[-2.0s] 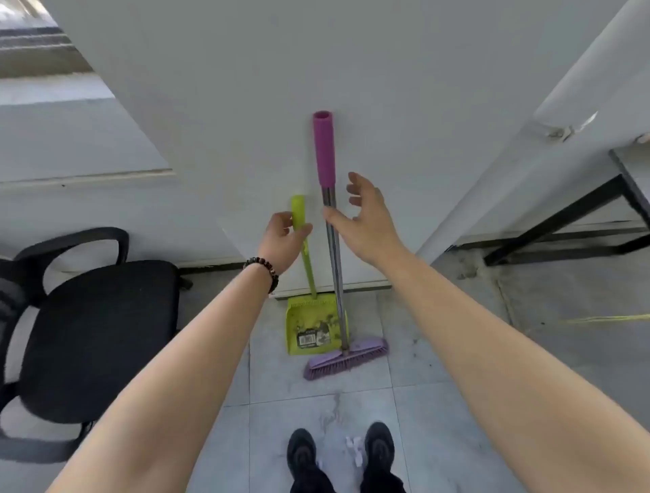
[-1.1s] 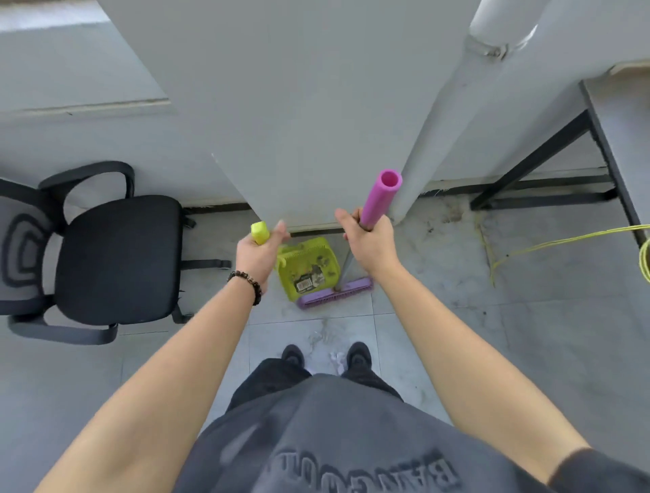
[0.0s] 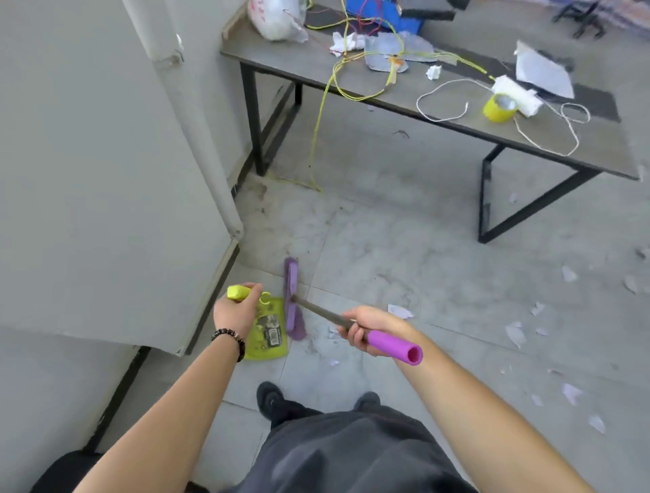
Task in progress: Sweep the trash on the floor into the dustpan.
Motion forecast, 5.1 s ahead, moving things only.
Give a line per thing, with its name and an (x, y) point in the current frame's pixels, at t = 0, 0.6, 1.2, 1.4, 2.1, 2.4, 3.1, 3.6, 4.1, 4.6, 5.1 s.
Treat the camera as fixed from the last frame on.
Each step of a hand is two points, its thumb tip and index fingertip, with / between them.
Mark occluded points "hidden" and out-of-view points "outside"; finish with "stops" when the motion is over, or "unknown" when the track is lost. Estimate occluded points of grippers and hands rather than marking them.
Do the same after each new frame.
purple broom with metal handle: (333, 317) (384, 327) (391, 356) (390, 369) (380, 396) (358, 418) (371, 401) (359, 421) (398, 400) (475, 377) (468, 370)
lime green long-handled dustpan: (265, 325) (346, 343) (330, 368) (305, 375) (288, 371) (307, 385) (298, 384) (295, 383) (336, 355) (423, 328) (436, 317)
large angular white paper scrap: (400, 311) (400, 311) (400, 311) (400, 311) (400, 311) (400, 311) (400, 311) (400, 311) (400, 311) (400, 311) (472, 313)
small rounded white paper scrap: hidden (416, 337) (416, 337) (416, 337) (416, 337) (416, 337) (416, 337) (416, 337) (416, 337) (416, 337) (482, 328)
small crumpled paper bits: (336, 332) (336, 332) (336, 332) (336, 332) (336, 332) (340, 370) (335, 356) (297, 379) (332, 346) (416, 320) (426, 311)
left hand: (260, 286)/(258, 288) (321, 332)/(307, 335) (286, 359)/(288, 374) (272, 352)/(272, 360) (233, 378)/(229, 381) (249, 386)/(250, 386) (245, 372)/(238, 371) (239, 366)/(236, 369) (283, 342)/(280, 344) (375, 311)/(373, 311) (406, 281)/(407, 281)
right hand: (342, 321)/(340, 329) (407, 369)/(400, 360) (407, 373)/(416, 388) (401, 401)/(396, 414) (383, 448)/(376, 465) (358, 490)/outside (371, 461)/(366, 453) (379, 478)/(376, 456) (395, 438)/(396, 449) (483, 403)/(475, 404) (490, 389)/(488, 394)

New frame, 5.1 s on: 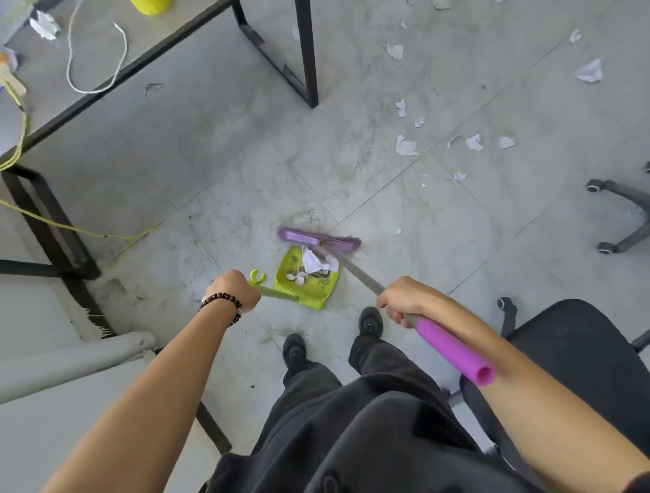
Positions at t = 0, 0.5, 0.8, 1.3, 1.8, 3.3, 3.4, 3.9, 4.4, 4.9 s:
purple broom with metal handle: (369, 281) (346, 290) (377, 274) (315, 343) (356, 302) (524, 182) (530, 181) (519, 159) (533, 165) (499, 160)
lime green long-handled dustpan: (305, 278) (267, 298) (273, 288) (261, 301) (287, 278) (478, 119) (477, 118) (469, 116) (458, 117) (458, 113)
large angular white paper scrap: (312, 261) (264, 283) (268, 275) (257, 286) (280, 257) (475, 103) (473, 102) (466, 100) (455, 101) (454, 96)
left hand: (243, 297)/(241, 298) (218, 304)/(210, 307) (202, 303)/(202, 307) (205, 300)/(206, 304) (242, 275)/(229, 278) (428, 118)/(431, 115) (422, 111)/(423, 109) (421, 112)/(423, 110) (419, 106)/(416, 106) (421, 104)/(423, 111)
right hand: (380, 308)/(383, 312) (352, 319)/(355, 326) (371, 300)/(372, 301) (324, 380)/(325, 377) (358, 336)/(359, 336) (511, 223)/(508, 226) (518, 220)/(519, 222) (521, 185)/(511, 203) (547, 193)/(534, 205) (495, 188)/(499, 184)

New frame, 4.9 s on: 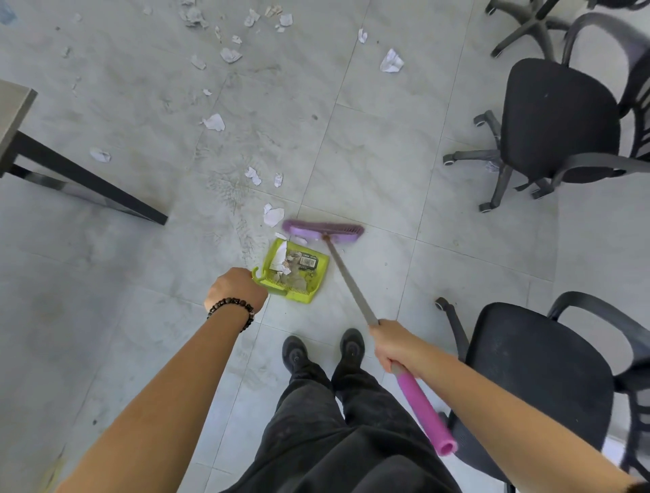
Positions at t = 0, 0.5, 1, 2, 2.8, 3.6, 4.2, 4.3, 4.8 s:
purple broom with metal handle: (360, 299) (347, 277) (360, 298) (283, 233) (284, 258) (283, 62) outside outside outside
lime green long-handled dustpan: (294, 271) (289, 278) (287, 287) (232, 247) (222, 256) (204, 81) (128, 16) (122, 13) outside
flat white paper scrap: (213, 122) (213, 122) (213, 122) (213, 122) (213, 122) (213, 122) (213, 122) (213, 122) outside
left hand: (249, 290)/(256, 291) (247, 297)/(256, 295) (246, 298)/(251, 298) (204, 264)/(202, 264) (207, 258)/(196, 264) (182, 121)/(187, 118) (103, 43)/(111, 48) (94, 39)/(103, 44) (84, 17)/(96, 30)
right hand: (372, 328)/(373, 336) (364, 294)/(367, 302) (380, 334)/(388, 334) (304, 261)/(296, 263) (300, 266)/(303, 267) (294, 83)/(299, 78) outside outside outside

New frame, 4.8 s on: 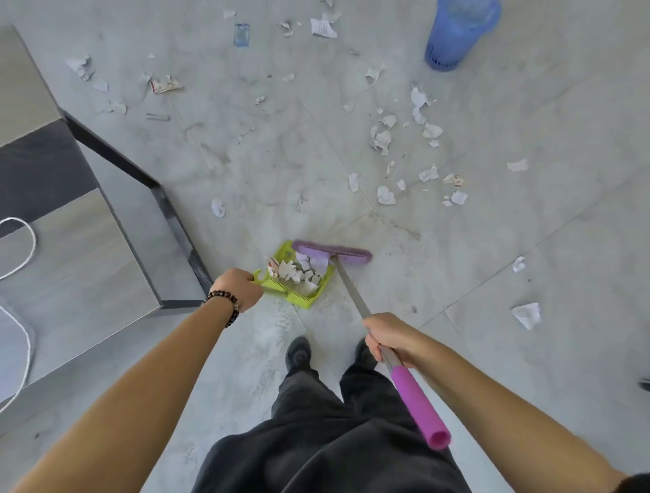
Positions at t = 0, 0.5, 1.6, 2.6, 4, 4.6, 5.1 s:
purple broom with metal handle: (361, 305) (375, 260) (258, 182) (276, 187) (385, 392) (469, 314) (514, 174)
lime green long-handled dustpan: (300, 275) (283, 270) (180, 200) (194, 223) (288, 406) (368, 307) (440, 176)
left hand: (249, 293)/(254, 293) (244, 327)/(250, 328) (166, 202)/(166, 212) (162, 242)/(164, 243) (249, 430)/(254, 437) (327, 340)/(325, 350) (395, 201)/(396, 209)
right hand: (372, 333)/(371, 342) (385, 275)/(390, 277) (278, 193)/(275, 191) (291, 191)/(289, 190) (400, 394)/(407, 405) (469, 333)/(475, 342) (516, 191)/(513, 193)

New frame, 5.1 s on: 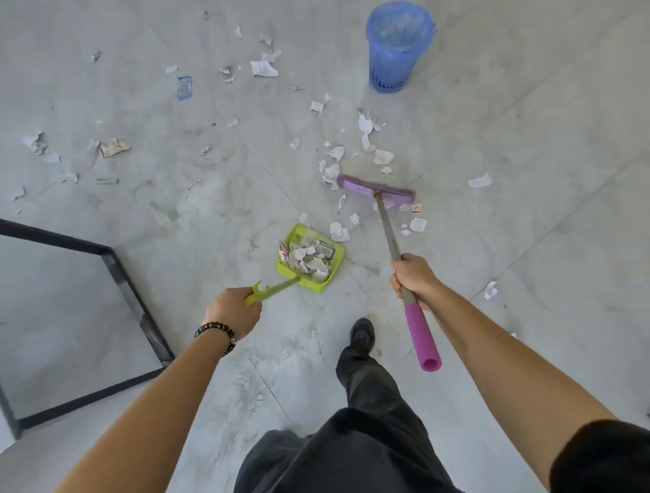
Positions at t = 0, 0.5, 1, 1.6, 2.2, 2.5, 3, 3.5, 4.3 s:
purple broom with metal handle: (393, 247) (366, 276) (309, 254) (408, 290) (382, 301) (395, 289) (411, 284) (391, 307) (362, 340)
lime green long-handled dustpan: (310, 259) (278, 245) (243, 257) (292, 256) (312, 264) (308, 266) (308, 266) (303, 272) (287, 288)
crumpled white paper scrap: (339, 232) (306, 221) (291, 236) (291, 236) (338, 249) hidden hidden hidden hidden
left hand: (254, 299)/(259, 305) (243, 275)/(244, 284) (190, 284)/(191, 292) (240, 266)/(240, 273) (257, 271)/(259, 275) (253, 270)/(257, 275) (256, 268)/(258, 274) (256, 270)/(260, 271) (248, 286)/(251, 291)
right hand: (398, 267)/(394, 269) (372, 298)/(374, 304) (316, 270)/(312, 276) (413, 313)/(406, 312) (374, 326)/(378, 326) (390, 314)/(399, 311) (400, 312)/(401, 304) (393, 333)/(390, 308) (366, 362)/(382, 365)

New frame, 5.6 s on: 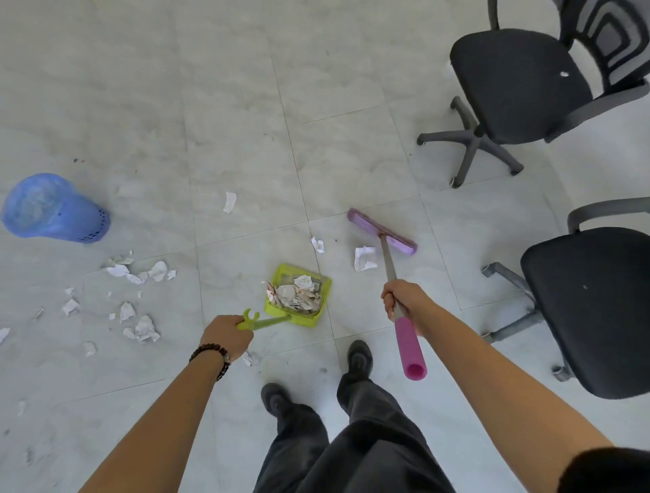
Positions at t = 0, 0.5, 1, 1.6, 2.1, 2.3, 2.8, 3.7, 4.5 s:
purple broom with metal handle: (391, 272) (358, 279) (323, 280) (339, 324) (299, 384) (296, 390) (282, 349) (225, 381) outside
lime green long-handled dustpan: (298, 296) (276, 301) (252, 315) (243, 349) (230, 365) (226, 375) (206, 391) outside outside
folded white paper piece: (366, 258) (319, 292) (309, 300) (309, 300) (295, 317) (274, 316) (221, 315) (221, 326) (197, 463)
small twisted white paper scrap: (318, 245) (306, 248) (276, 256) (260, 320) (236, 336) hidden hidden hidden hidden
left hand: (242, 335)/(249, 337) (220, 333)/(224, 336) (212, 358)/(210, 367) (192, 378)/(187, 382) (191, 394)/(190, 401) (188, 395)/(188, 401) (172, 492)/(179, 486) outside outside
right hand: (387, 299)/(385, 296) (368, 295)/(373, 288) (334, 310)/(328, 308) (348, 343)/(352, 341) (301, 418)/(294, 415) (310, 410)/(312, 408) (304, 378)/(300, 373) (246, 396)/(238, 400) outside

